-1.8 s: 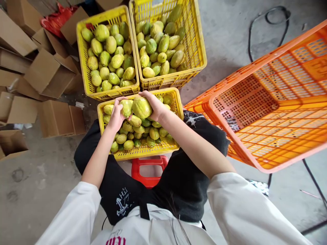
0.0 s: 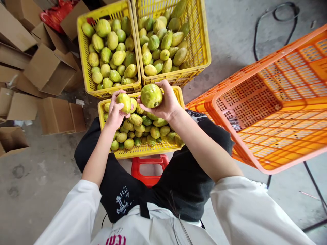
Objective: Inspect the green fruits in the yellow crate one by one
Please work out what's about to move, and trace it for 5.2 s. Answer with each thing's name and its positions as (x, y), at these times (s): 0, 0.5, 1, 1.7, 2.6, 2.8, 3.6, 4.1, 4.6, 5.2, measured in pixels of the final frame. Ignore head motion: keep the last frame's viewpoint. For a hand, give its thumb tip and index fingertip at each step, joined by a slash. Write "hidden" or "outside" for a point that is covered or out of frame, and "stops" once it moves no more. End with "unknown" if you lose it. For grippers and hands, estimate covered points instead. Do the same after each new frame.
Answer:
small yellow-green fruit: (123, 103) (120, 103) (121, 101) (126, 103) (126, 102) (128, 104) (129, 105) (121, 108) (123, 105) (118, 106)
large round green fruit: (151, 96) (153, 90) (151, 90) (148, 95) (149, 89) (149, 89) (148, 91) (153, 90) (149, 93) (150, 95)
left hand: (125, 102)/(125, 93) (124, 98)/(122, 96) (115, 93)/(122, 90) (125, 99)/(126, 92) (121, 97)/(125, 92) (125, 99)/(127, 95) (131, 100)/(128, 95) (126, 99)/(124, 102) (113, 91)/(125, 96) (115, 98)/(119, 97)
right hand: (154, 81)/(147, 89) (154, 70)/(148, 83) (151, 69)/(149, 81) (148, 80)/(141, 89) (152, 76)/(151, 78) (150, 80)/(150, 76) (148, 81)/(146, 78) (153, 75)/(148, 77) (152, 79)/(147, 79) (152, 80)/(143, 82)

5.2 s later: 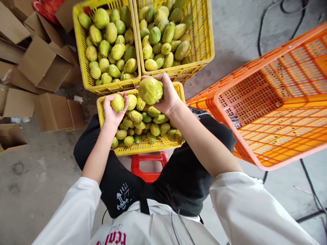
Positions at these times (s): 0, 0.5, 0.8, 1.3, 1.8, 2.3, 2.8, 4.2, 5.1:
small yellow-green fruit: (118, 103) (118, 106) (114, 105) (126, 116) hidden hidden hidden hidden hidden
left hand: (115, 94)/(118, 93) (121, 91)/(121, 97) (116, 89)/(117, 95) (134, 116)/(132, 116) (126, 123)/(125, 120) (122, 126)/(123, 123) (128, 129)/(129, 126) (138, 107)/(132, 95) (136, 120)/(133, 107)
right hand: (153, 75)/(144, 77) (147, 74)/(145, 81) (149, 76)/(147, 83) (146, 137)/(148, 134) unknown

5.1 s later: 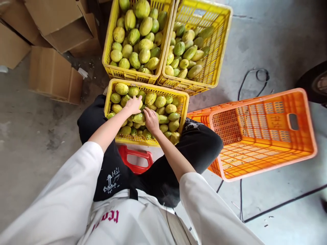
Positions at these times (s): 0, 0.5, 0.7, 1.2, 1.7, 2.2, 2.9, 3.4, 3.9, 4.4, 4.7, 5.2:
large bumpy yellow-green fruit: hidden (139, 117) (133, 113) (126, 115) (128, 115) (130, 114) (130, 114) (130, 114) (129, 113) (133, 109) (134, 87) (145, 93)
left hand: (140, 112)/(141, 99) (139, 124)/(142, 113) (140, 116)/(137, 107) (126, 105)/(125, 108) (130, 107)/(130, 110) (129, 109)/(132, 110) (125, 105)/(130, 108) (128, 105)/(130, 108) (124, 104)/(129, 109) (133, 99)/(135, 103) (131, 69)/(142, 79) (139, 76)/(153, 82)
right hand: (146, 116)/(141, 111) (137, 135)/(136, 126) (138, 134)/(139, 125) (149, 122)/(147, 117) (136, 137)/(138, 133) (136, 137)/(137, 134) (140, 138)/(139, 135) (141, 135)/(138, 132) (142, 136)/(139, 135) unknown

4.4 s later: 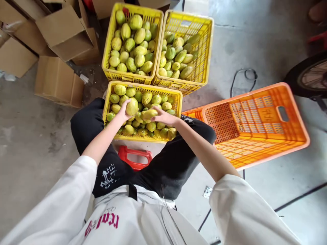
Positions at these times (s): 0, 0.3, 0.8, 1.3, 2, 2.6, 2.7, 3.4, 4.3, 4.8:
large bumpy yellow-green fruit: (132, 107) (131, 84) (142, 90) (136, 80) (141, 87) (138, 85) (139, 84) (141, 81) (141, 87) (137, 74)
small oval yellow-green fruit: hidden (163, 93) (160, 94) (162, 82) (159, 94) (163, 87) (164, 87) (163, 81) (160, 90) (175, 80)
left hand: (131, 97)/(134, 101) (128, 68)/(138, 77) (136, 75)/(148, 80) (126, 68)/(144, 71) (130, 72)/(146, 75) (130, 69)/(146, 71) unknown

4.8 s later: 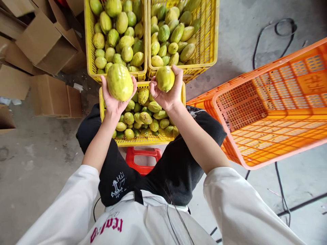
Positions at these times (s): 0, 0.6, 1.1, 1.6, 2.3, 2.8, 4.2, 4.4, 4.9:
large bumpy yellow-green fruit: (120, 82) (128, 92) (127, 81) (130, 93) (133, 83) (128, 89) (128, 91) (127, 91) (130, 90)
small oval yellow-green fruit: (165, 78) (151, 91) (155, 78) (154, 86) (157, 76) (156, 83) (157, 88) (156, 89) (152, 85)
left hand: (105, 75)/(124, 67) (118, 77)/(133, 76) (110, 75)/(128, 67) (119, 79)/(137, 76) (120, 79)/(132, 72) (119, 77)/(132, 75) (119, 78)/(130, 74) (116, 78)/(128, 75) (116, 80)/(127, 78)
right hand: (172, 61)/(160, 71) (156, 69)/(148, 80) (167, 62)/(157, 68) (152, 73)/(149, 76) (166, 65)/(157, 66) (155, 75)/(155, 74) (153, 75)/(154, 77) (152, 76)/(155, 77) (160, 68)/(152, 75)

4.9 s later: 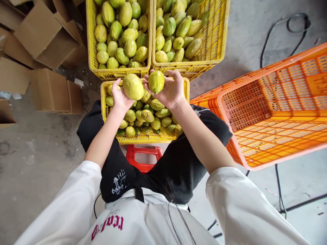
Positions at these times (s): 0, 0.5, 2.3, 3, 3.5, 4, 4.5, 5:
large bumpy yellow-green fruit: (133, 86) (122, 81) (128, 87) (131, 82) (132, 85) (133, 79) (130, 84) (128, 83)
small oval yellow-green fruit: (156, 81) (163, 82) (159, 87) (161, 78) (158, 80) (159, 79) (163, 88) (160, 86)
left hand: (118, 76)/(130, 73) (110, 71)/(123, 69) (117, 73)/(129, 74) (117, 74)/(133, 68) (121, 73)/(138, 70) (119, 72)/(131, 64) (119, 74)/(134, 67) (113, 71)/(129, 65)
right hand: (165, 64)/(156, 71) (161, 70)/(163, 70) (157, 72)/(156, 77) (158, 72)/(160, 70) (152, 73)/(155, 74) (166, 67)/(159, 70) (162, 67)/(157, 79) (163, 65)/(157, 74)

